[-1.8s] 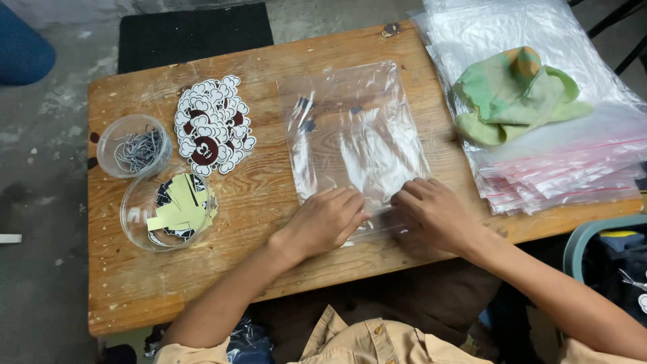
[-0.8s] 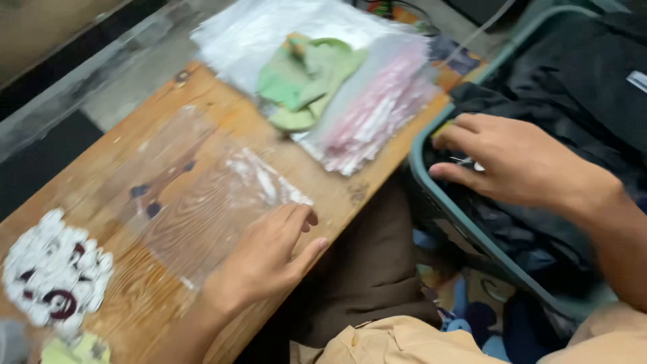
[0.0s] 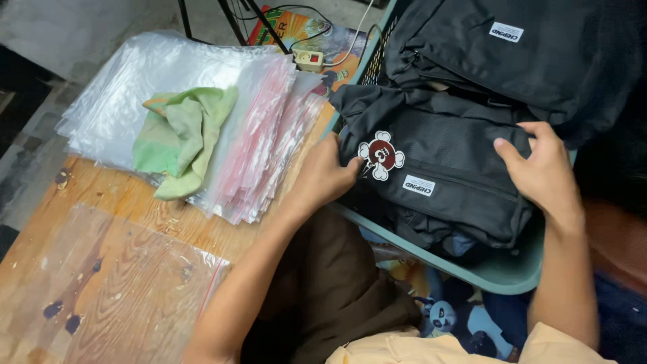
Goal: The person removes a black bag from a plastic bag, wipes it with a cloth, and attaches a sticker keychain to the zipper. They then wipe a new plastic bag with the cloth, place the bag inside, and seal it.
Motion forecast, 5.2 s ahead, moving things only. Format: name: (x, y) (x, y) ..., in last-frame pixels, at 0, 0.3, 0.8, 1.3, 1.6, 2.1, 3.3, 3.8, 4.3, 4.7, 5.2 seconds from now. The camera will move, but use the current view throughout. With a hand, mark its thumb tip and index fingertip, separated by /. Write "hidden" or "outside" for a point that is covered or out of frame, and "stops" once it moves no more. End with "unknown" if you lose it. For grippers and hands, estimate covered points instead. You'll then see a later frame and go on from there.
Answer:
clear plastic zip bag: (116, 288) (116, 288) (116, 288) (116, 288) (116, 288) (116, 288) (76, 321) (101, 276) (102, 279) (89, 291) (53, 318)
black bag with skull tag: (437, 167) (405, 198) (172, 341) (134, 352) (143, 361) (138, 363) (176, 339) (183, 317) (205, 333) (218, 332) outside
left hand: (359, 158)/(340, 155) (295, 169)/(285, 167) (130, 337)/(120, 313) (106, 346)/(88, 334) (110, 348)/(106, 341) (124, 344)/(123, 339) outside/(153, 351) (179, 337)/(145, 307) (154, 336)/(156, 332) (128, 335)/(133, 337) (93, 344)/(102, 346)
right hand: (500, 142)/(521, 128) (480, 148)/(469, 127) (259, 262)/(244, 233) (186, 275)/(194, 253) (180, 289)/(180, 273) (189, 293)/(135, 263) (187, 301)/(165, 265) (201, 281)/(182, 245) (228, 302)/(201, 269) (227, 301)/(204, 264) (172, 321)/(161, 284)

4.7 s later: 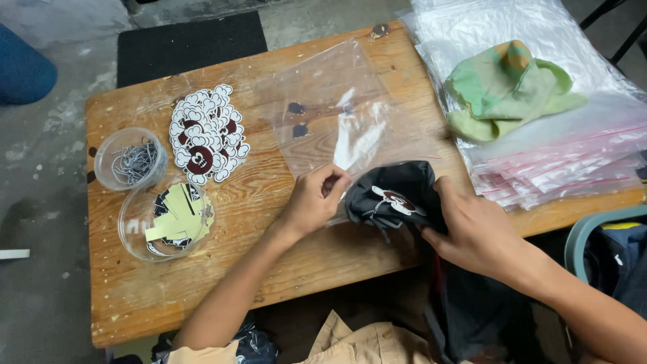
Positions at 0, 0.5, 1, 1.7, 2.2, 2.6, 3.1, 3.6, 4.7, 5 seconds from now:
clear plastic zip bag: (339, 121) (328, 118) (338, 116) (335, 120) (336, 120) (339, 116) (344, 115) (350, 116) (356, 127) (360, 137)
black bag with skull tag: (445, 258) (413, 245) (391, 227) (380, 221) (369, 204) (367, 201) (354, 174) (352, 143) (347, 128) (355, 131)
left hand: (350, 180)/(349, 184) (365, 168)/(362, 174) (361, 194)/(350, 187) (353, 259)/(331, 199) (338, 233)/(323, 198) (336, 294)/(333, 196) (332, 260)/(328, 199) (339, 217)/(327, 199) (323, 223)/(332, 208) (336, 244)/(331, 228)
right hand: (426, 234)/(438, 194) (392, 206)/(413, 175) (422, 167)/(431, 152) (429, 188)/(431, 166) (410, 246)/(415, 163) (425, 270)/(417, 170) (444, 222)/(419, 176) (421, 199)/(421, 185) (452, 209)/(446, 191) (416, 202)/(431, 189)

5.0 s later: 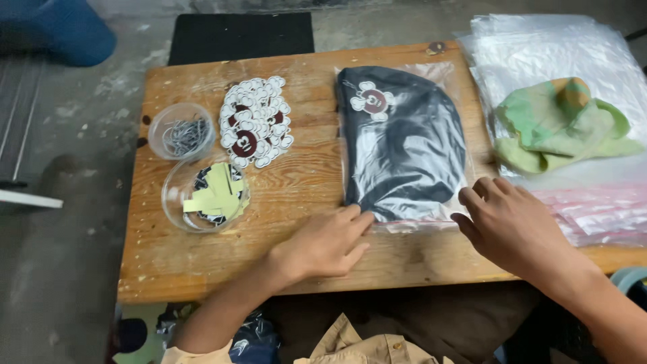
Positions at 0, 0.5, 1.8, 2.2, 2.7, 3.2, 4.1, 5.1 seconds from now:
black rectangular logo sticker: hidden hidden (473, 232) (424, 245) (399, 146) (397, 151) (400, 153) (401, 157)
left hand: (369, 247)/(365, 230) (189, 204)/(188, 198) (404, 188)/(415, 179) (394, 201)/(398, 195) (404, 207)/(400, 202) (392, 227)/(391, 206) (393, 225)/(389, 211) (396, 232)/(389, 216)
right hand: (455, 219)/(473, 209) (230, 200)/(230, 192) (493, 233)/(486, 228) (445, 300)/(436, 259) (392, 219)/(400, 165) (484, 227)/(493, 223) (483, 217)/(496, 228) (474, 220)/(486, 232)

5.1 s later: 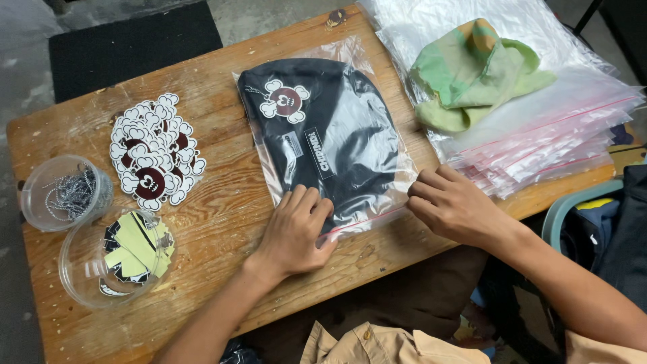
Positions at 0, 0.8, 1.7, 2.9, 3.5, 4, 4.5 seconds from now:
right hand: (406, 201)/(421, 210) (394, 208)/(404, 212) (386, 216)/(394, 216) (374, 222)/(382, 218) (362, 225)/(372, 222) (357, 231)/(367, 228) (348, 230)/(359, 228)

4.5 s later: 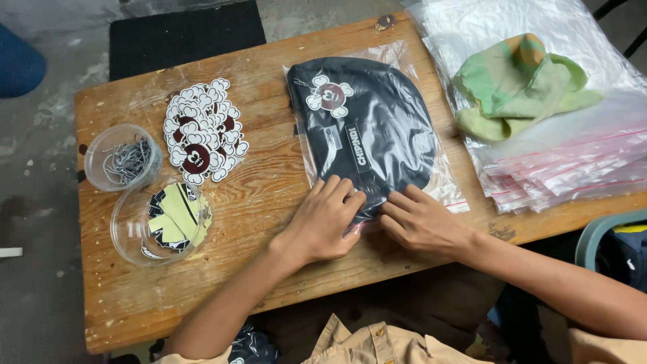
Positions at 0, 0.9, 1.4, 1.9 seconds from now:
left hand: (358, 228)/(355, 208) (348, 227)/(352, 206) (344, 228)/(355, 201) (340, 232)/(354, 200)
right hand: (382, 222)/(392, 222) (368, 225)/(381, 223) (360, 228)/(375, 225) (354, 230)/(368, 227)

